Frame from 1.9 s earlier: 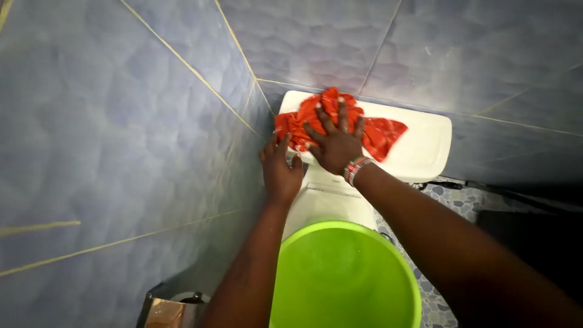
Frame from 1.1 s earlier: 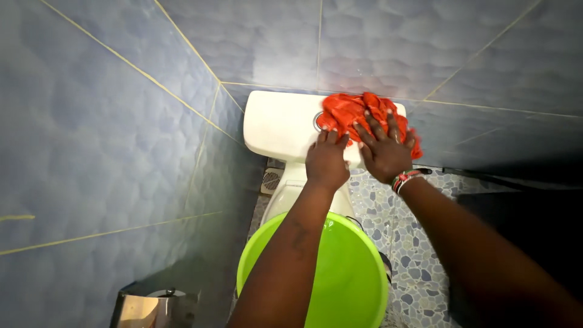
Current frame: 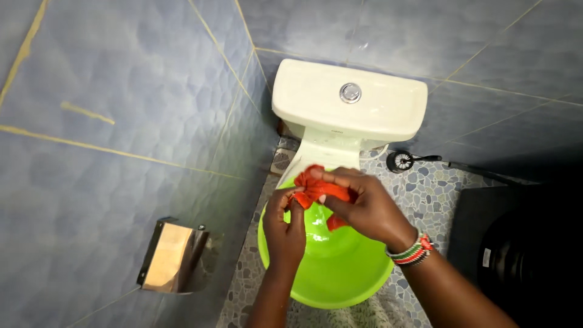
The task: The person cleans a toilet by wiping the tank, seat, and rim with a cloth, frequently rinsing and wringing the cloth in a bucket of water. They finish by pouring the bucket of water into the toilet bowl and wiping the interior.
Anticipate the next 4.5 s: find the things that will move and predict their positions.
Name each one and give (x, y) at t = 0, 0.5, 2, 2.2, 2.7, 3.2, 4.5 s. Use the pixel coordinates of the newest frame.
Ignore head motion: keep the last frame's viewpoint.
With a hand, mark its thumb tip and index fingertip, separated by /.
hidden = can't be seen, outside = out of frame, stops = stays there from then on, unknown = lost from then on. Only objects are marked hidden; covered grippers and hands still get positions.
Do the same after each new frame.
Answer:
red cloth: (321, 191) (315, 215) (300, 253) (305, 245) (313, 237) (308, 237) (325, 147)
left hand: (298, 202)/(300, 190) (313, 235)/(300, 219) (284, 251)/(284, 246) (289, 245)/(286, 241) (296, 238)/(290, 238) (300, 233)/(308, 237) (313, 128)/(319, 139)
right hand: (324, 203)/(312, 169) (328, 219)/(323, 209) (309, 252)/(307, 238) (322, 243)/(323, 229) (327, 229)/(324, 221) (305, 240)/(314, 236) (310, 126)/(324, 149)

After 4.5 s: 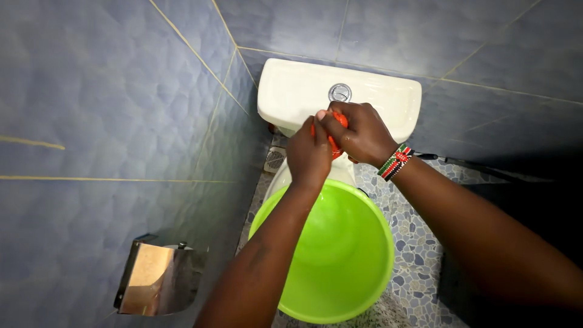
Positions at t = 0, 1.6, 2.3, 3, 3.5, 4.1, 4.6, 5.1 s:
red cloth: (334, 132) (300, 240) (281, 206) (326, 114) (266, 94) (348, 118) (290, 138) (264, 104)
left hand: (322, 115)/(326, 127) (296, 233)/(293, 234) (253, 193)/(272, 182) (271, 139)/(262, 116) (267, 162)/(254, 123) (288, 161)/(285, 130) (280, 206)/(269, 183) (281, 209)/(264, 180)
right hand: (320, 113)/(333, 134) (301, 238)/(304, 227) (281, 188)/(277, 180) (330, 133)/(334, 106) (258, 121)/(245, 104) (348, 142)/(335, 120) (302, 165)/(276, 147) (265, 129)/(249, 109)

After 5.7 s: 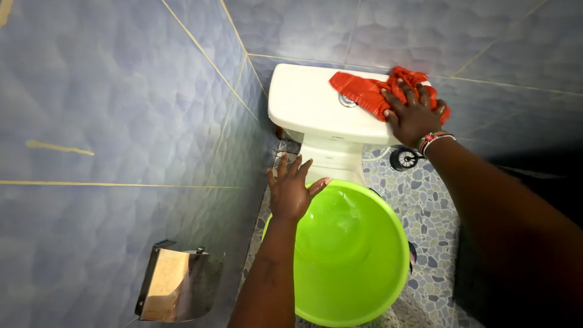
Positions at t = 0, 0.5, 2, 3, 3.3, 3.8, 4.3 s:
red cloth: (387, 94) (383, 119) (383, 96) (305, 217) (331, 219) (315, 234) (315, 234)
green plastic bucket: (335, 253) (335, 253) (335, 253) (335, 253) (295, 244) (294, 250) (315, 250)
left hand: (329, 183)/(309, 162) (329, 181)/(311, 163) (324, 189)/(297, 165) (261, 249)/(257, 219) (255, 267)/(246, 224) (250, 271)/(242, 229) (265, 267)/(261, 228)
right hand: (384, 116)/(381, 93) (379, 141)/(379, 123) (382, 123)/(380, 100) (315, 228)/(304, 213) (326, 244)/(319, 225) (329, 282)/(324, 261) (329, 295)/(326, 275)

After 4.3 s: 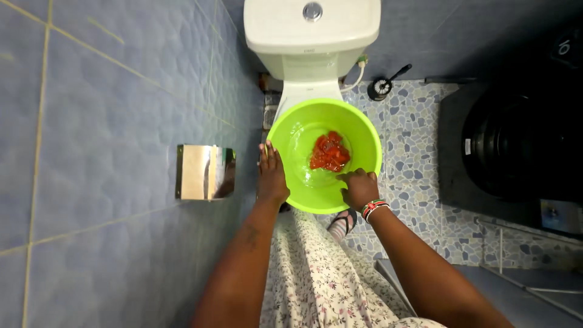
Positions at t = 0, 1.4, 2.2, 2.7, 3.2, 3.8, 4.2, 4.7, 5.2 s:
left hand: (283, 183)/(273, 151) (301, 163)/(314, 159) (306, 126)/(318, 121) (314, 152)/(319, 151) (321, 157)/(318, 161) (311, 139)/(317, 139) (300, 22)/(310, 20) (268, 65)/(276, 62) (288, 129)/(289, 117)
right hand: (343, 194)/(337, 180) (340, 156)/(333, 154) (344, 143)/(345, 133) (326, 170)/(332, 160) (343, 168)/(339, 167) (351, 142)/(345, 142) (340, 27)/(328, 19) (298, 61)/(284, 57) (306, 124)/(302, 112)

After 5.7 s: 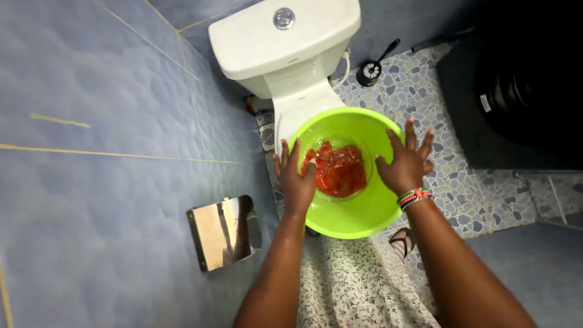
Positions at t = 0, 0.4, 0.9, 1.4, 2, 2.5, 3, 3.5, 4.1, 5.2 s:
red cloth: (336, 170) (336, 170) (336, 170) (336, 170) (336, 170) (336, 170) (336, 170) (403, 205) (405, 207) (312, 183)
green plastic bucket: (350, 173) (362, 174) (407, 193) (423, 212) (414, 208) (409, 213) (440, 215) stops
left hand: (311, 166)/(298, 143) (328, 161)/(320, 143) (385, 169)/(376, 153) (408, 183)/(407, 170) (410, 174)/(413, 164) (410, 175)/(411, 164) (407, 188)/(394, 173) (394, 210)/(383, 204) (400, 199)/(397, 201) unknown
right hand: (376, 161)/(385, 133) (403, 169)/(410, 142) (462, 184)/(481, 164) (477, 206)/(491, 189) (469, 208)/(483, 195) (462, 207)/(474, 196) (414, 214)/(419, 196) (390, 200)/(406, 193) (407, 195)/(404, 196) (326, 135)/(316, 137)

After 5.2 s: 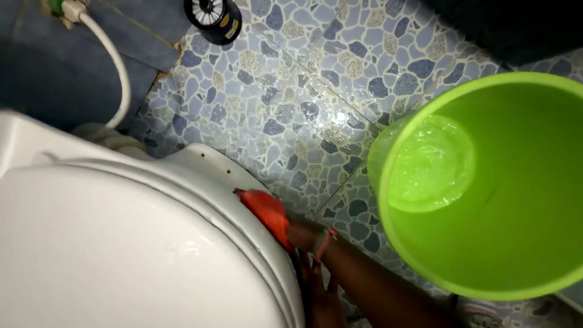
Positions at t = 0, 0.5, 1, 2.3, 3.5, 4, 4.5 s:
red cloth: (268, 214) (245, 174) (312, 278) (404, 198) hidden hidden hidden
right hand: (221, 165)/(218, 164) (230, 159)/(230, 170) (280, 258)/(264, 258) (394, 197)/(391, 198) outside outside outside

